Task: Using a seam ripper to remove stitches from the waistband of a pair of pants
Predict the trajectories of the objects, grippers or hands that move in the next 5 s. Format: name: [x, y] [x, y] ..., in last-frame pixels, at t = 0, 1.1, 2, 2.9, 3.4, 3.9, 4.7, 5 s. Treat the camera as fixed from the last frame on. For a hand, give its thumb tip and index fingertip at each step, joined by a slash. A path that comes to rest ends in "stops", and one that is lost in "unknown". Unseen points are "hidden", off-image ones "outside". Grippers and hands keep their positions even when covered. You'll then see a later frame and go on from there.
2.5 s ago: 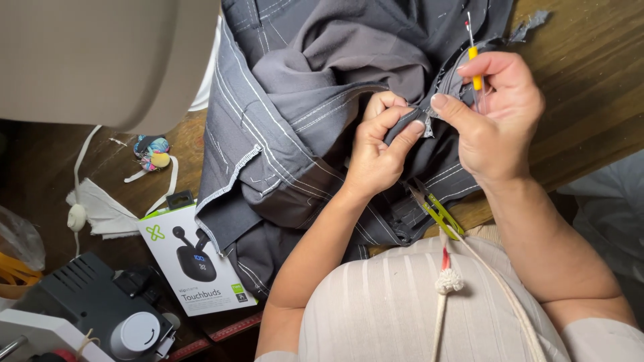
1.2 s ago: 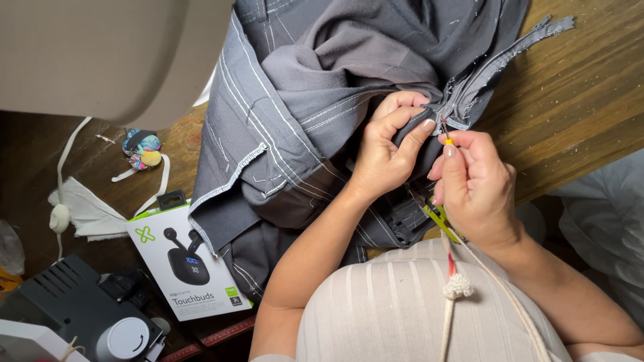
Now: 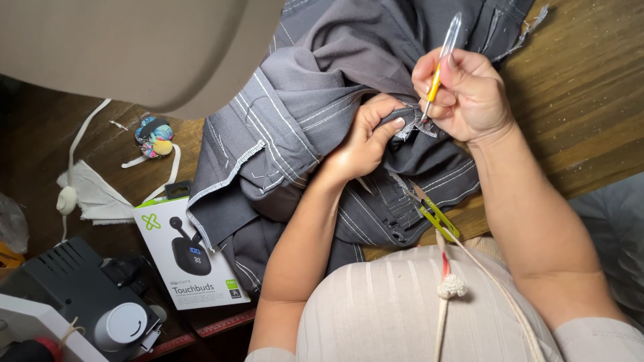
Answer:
yellow seam ripper with clear cap: [441, 68] [432, 73] [422, 88] [450, 71] [441, 78] [445, 75] [434, 76] [441, 71]
left hand: [405, 119]/[410, 121] [405, 121]/[411, 123] [402, 124]/[408, 123] [415, 130]/[400, 132] [400, 115]/[403, 123] [398, 111]/[401, 121] [408, 131]/[395, 137] [402, 119]/[403, 128]
right hand: [445, 58]/[423, 71] [427, 62]/[415, 78] [408, 90]/[405, 105] [457, 48]/[434, 74] [443, 62]/[425, 83] [444, 62]/[426, 82] [431, 65]/[417, 86] [438, 61]/[422, 81]

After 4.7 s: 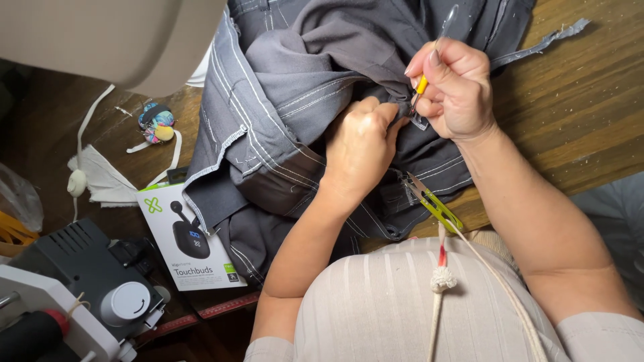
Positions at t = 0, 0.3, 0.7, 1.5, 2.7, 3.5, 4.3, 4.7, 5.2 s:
yellow seam ripper with clear cap: [432, 62] [438, 58] [438, 56] [424, 65] [430, 60] [434, 63] [510, 96] [480, 125] [460, 124]
left hand: [406, 121]/[392, 126] [398, 107]/[399, 116] [395, 103]/[399, 108] [395, 112]/[402, 102] [398, 112]/[403, 114] [399, 114]/[398, 120] [398, 116]/[404, 118] [404, 126]/[412, 118] [415, 128]/[403, 119]
right hand: [428, 51]/[414, 74] [435, 47]/[420, 68] [439, 42]/[422, 63] [419, 59]/[410, 78] [427, 55]/[415, 74] [430, 57]/[417, 78] [483, 105]/[473, 102] [448, 119]/[455, 135] [426, 109]/[435, 135]

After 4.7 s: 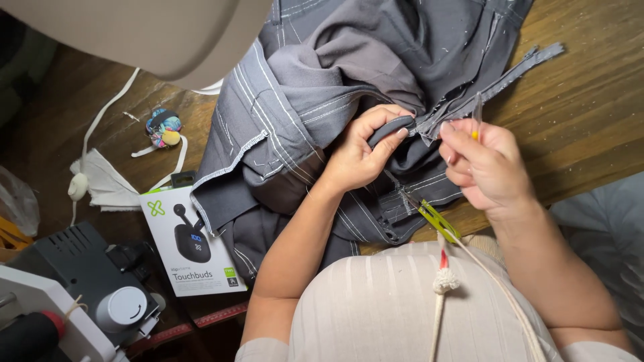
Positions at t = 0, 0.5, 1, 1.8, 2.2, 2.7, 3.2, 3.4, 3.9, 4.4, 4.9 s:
yellow seam ripper with clear cap: [475, 131] [456, 129] [457, 128] [472, 83] [458, 96] [452, 87] [436, 92] [433, 95] [476, 122] [493, 128] [485, 147]
left hand: [405, 131]/[412, 123] [414, 133]/[403, 124] [418, 133]/[425, 130] [416, 128]/[423, 127] [415, 130]/[422, 128] [415, 131]/[422, 130] [414, 134]/[423, 133] [416, 132]/[423, 132] [416, 130]/[422, 128] [423, 139]/[429, 129] [449, 131]/[423, 142]
right hand: [446, 126]/[452, 140] [425, 116]/[433, 139] [441, 120]/[445, 138] [476, 63]/[450, 89] [459, 82]/[451, 87] [441, 79]/[439, 88] [421, 90]/[427, 92] [417, 98]/[422, 99] [472, 109]/[468, 121] [455, 127]/[468, 107] [451, 134]/[475, 126]

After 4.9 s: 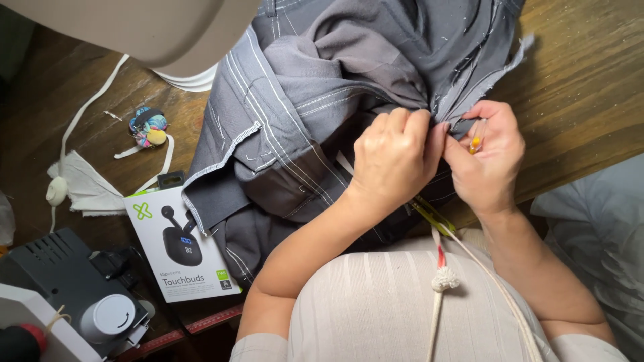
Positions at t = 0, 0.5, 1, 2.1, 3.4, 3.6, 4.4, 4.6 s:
yellow seam ripper with clear cap: [477, 141] [476, 128] [477, 124] [461, 90] [466, 69] [465, 67] [460, 65] [457, 65]
left hand: [443, 126]/[417, 137] [427, 119]/[429, 115] [437, 118]/[424, 119] [424, 100]/[409, 114] [419, 96]/[417, 105] [420, 97]/[409, 108] stops
right hand: [443, 129]/[467, 120] [438, 116]/[477, 98] [440, 108]/[475, 98] [482, 57]/[458, 90] [468, 51]/[464, 51] [466, 50]/[467, 53] [461, 48]/[458, 56] [456, 51]/[451, 57]

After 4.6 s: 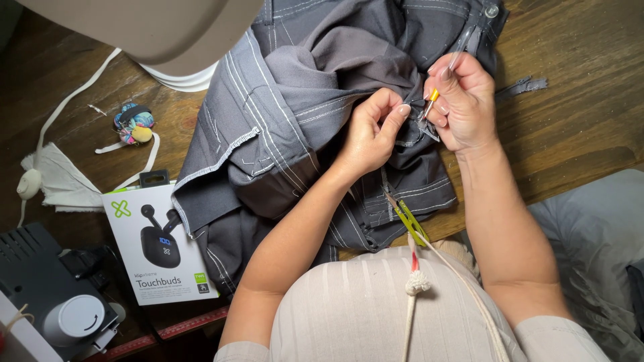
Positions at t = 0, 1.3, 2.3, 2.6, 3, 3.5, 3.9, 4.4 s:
yellow seam ripper with clear cap: [443, 81] [444, 85] [468, 144] [446, 114] [414, 83] [459, 110] [459, 102] [466, 131]
gray pants with white stitching: [330, 121] [330, 122] [327, 121] [324, 128] [309, 127] [314, 128] [317, 128] [322, 127]
left hand: [407, 107]/[396, 119] [406, 108]/[400, 121] [410, 129]/[411, 124] [404, 133]/[401, 129] [400, 135]/[399, 121] [391, 125]/[390, 107] [397, 132]/[408, 119] [416, 148]/[396, 130]
right hand: [442, 68]/[438, 73] [438, 68]/[434, 81] [431, 132]/[444, 114] [416, 102]/[414, 106] [384, 90]/[404, 94] [416, 91]/[418, 84] [425, 92]/[443, 111] [417, 136]/[443, 129]

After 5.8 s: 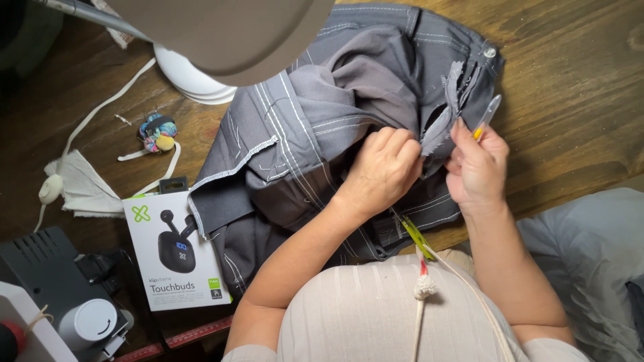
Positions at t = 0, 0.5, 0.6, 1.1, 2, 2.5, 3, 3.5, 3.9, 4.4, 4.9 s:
yellow seam ripper with clear cap: [480, 131] [487, 115] [494, 113] [487, 128] [469, 156] [489, 130] [567, 140] [495, 135] [501, 128] [517, 143] [467, 144]
left hand: [423, 155]/[411, 156] [398, 145]/[389, 154] [405, 144]/[407, 136] [446, 130]/[445, 120] [451, 126]/[446, 120] [440, 126]/[440, 129] [443, 133]/[438, 139] [441, 134]/[441, 124] [429, 114]/[434, 124] [434, 118]/[435, 124] [429, 112]/[433, 117]
right hand: [453, 121]/[458, 133] [467, 108]/[476, 116] [463, 110]/[476, 117] [450, 118]/[457, 113] [441, 148]/[446, 151] [462, 117]/[464, 118] [584, 128]/[533, 128] [459, 122]/[481, 115] [460, 113]/[487, 115] [520, 134]/[492, 123] [462, 139]/[472, 149]

